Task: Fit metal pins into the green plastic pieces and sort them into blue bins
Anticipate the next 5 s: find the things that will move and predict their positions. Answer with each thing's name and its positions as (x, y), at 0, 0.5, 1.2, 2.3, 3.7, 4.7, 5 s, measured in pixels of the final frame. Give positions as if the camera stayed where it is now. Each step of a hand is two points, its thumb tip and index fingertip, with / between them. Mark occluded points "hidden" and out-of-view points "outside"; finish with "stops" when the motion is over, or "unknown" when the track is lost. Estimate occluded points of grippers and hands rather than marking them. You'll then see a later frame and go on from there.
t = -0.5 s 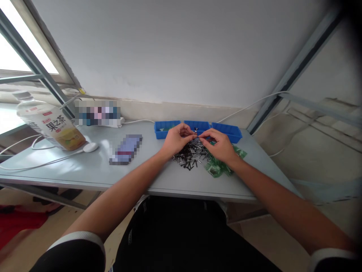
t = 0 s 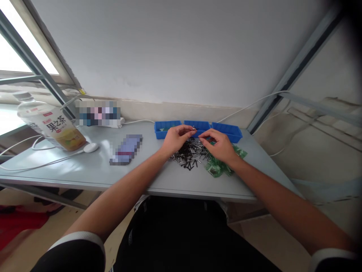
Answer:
small metal pin: (196, 131) (197, 130) (199, 134) (197, 140) (208, 130) hidden hidden
left hand: (195, 134)/(194, 131) (196, 133)/(193, 133) (197, 135)/(197, 135) (198, 144)/(199, 128) (196, 138)/(197, 137) (193, 147)/(195, 146) (194, 146)/(196, 144)
right hand: (201, 139)/(200, 139) (202, 138)/(201, 135) (202, 137)/(199, 134) (200, 141)/(199, 143) (209, 129)/(208, 130) (202, 146)/(198, 146) (201, 145)/(199, 144)

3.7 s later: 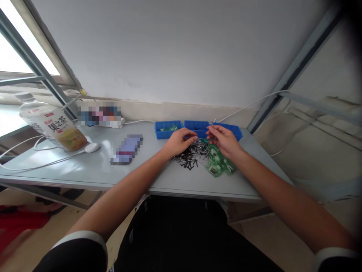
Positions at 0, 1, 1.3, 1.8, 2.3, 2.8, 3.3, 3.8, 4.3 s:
left hand: (197, 138)/(197, 137) (194, 147)/(196, 146) (194, 146)/(196, 144) (197, 142)/(197, 142) (198, 137)/(198, 139) (198, 140)/(203, 136) (191, 138)/(194, 137) (195, 140)/(195, 139) (199, 138)/(196, 131)
right hand: (209, 129)/(208, 130) (202, 146)/(199, 146) (202, 145)/(199, 144) (201, 140)/(200, 133) (203, 143)/(196, 134) (201, 140)/(201, 140) (200, 142)/(197, 138) (200, 142)/(198, 143) (198, 142)/(199, 139)

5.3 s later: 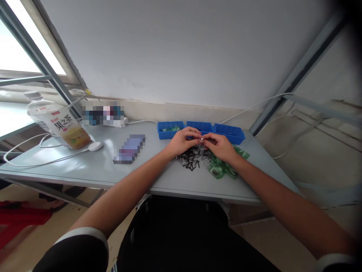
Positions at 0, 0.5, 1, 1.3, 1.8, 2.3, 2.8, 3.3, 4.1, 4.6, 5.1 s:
small metal pin: (202, 140) (203, 138) (203, 141) (203, 137) (217, 131) hidden hidden hidden hidden hidden hidden
left hand: (203, 142)/(202, 140) (202, 140)/(202, 138) (203, 143)/(203, 140) (202, 140)/(203, 138) (201, 148)/(201, 143) (200, 151)/(201, 151) (199, 140)/(202, 139) (201, 143)/(203, 137) (202, 140)/(201, 133) (200, 140)/(204, 136) (199, 143)/(199, 141)
right hand: (202, 141)/(200, 140) (202, 140)/(201, 140) (202, 142)/(200, 141) (202, 140)/(200, 141) (218, 126)/(218, 129) (210, 131)/(208, 135) (205, 136)/(205, 138) (202, 142)/(203, 140) (203, 141)/(203, 138) stops

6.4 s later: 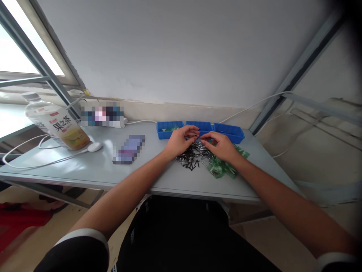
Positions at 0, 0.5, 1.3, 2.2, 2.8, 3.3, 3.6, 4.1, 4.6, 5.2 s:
small metal pin: (199, 138) (201, 139) (201, 137) (200, 137) (201, 138) (202, 140) (203, 140) (203, 141) (206, 133) hidden
left hand: (196, 139)/(199, 131) (201, 141)/(201, 133) (201, 137)/(198, 135) (199, 135)/(197, 134) (200, 138)/(199, 137) (202, 141)/(200, 139) (203, 142)/(202, 139) (203, 144)/(203, 141) (200, 143)/(200, 140) (196, 148)/(199, 147)
right hand: (202, 141)/(201, 140) (201, 142)/(201, 142) (201, 142)/(200, 141) (202, 141)/(201, 140) (202, 140)/(201, 139) (201, 142)/(201, 141) (201, 141)/(200, 142) (201, 143)/(201, 142) (206, 133)/(206, 134) (204, 136)/(205, 138)

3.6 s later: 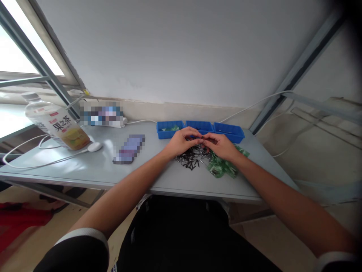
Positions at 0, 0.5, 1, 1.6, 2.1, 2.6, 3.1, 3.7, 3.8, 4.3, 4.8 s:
small metal pin: (203, 140) (203, 141) (206, 133) hidden hidden hidden hidden hidden hidden hidden hidden
small metal pin: hidden hidden hidden hidden hidden hidden hidden hidden (191, 135) (198, 137) (201, 134)
left hand: (202, 141)/(202, 139) (203, 143)/(202, 140) (200, 143)/(200, 139) (196, 148)/(199, 147) (195, 147)/(198, 146) (194, 143)/(196, 144) (189, 143)/(192, 142) (189, 140)/(192, 136) (191, 137)/(193, 133) (200, 137)/(198, 135) (200, 135)/(200, 130)
right hand: (201, 141)/(200, 142) (201, 143)/(201, 141) (206, 133)/(206, 133) (204, 135)/(205, 138) (209, 137)/(204, 131) (211, 136)/(204, 134) (209, 137)/(204, 133) (208, 136)/(206, 133) (208, 136)/(205, 132) (198, 144)/(200, 133) (200, 141)/(204, 131)

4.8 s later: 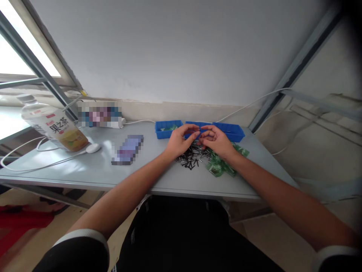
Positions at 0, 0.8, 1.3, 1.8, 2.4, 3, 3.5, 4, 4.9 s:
left hand: (199, 134)/(199, 129) (198, 137)/(200, 135) (197, 135)/(200, 133) (198, 138)/(202, 134) (193, 140)/(197, 140) (196, 141)/(200, 138) (200, 138)/(199, 129) (202, 139)/(204, 136) (202, 138)/(199, 137)
right hand: (199, 140)/(203, 130) (200, 139)/(202, 137) (202, 138)/(201, 136) (202, 139)/(199, 138) (204, 138)/(200, 135) (202, 142)/(201, 141) (199, 141)/(199, 139) stops

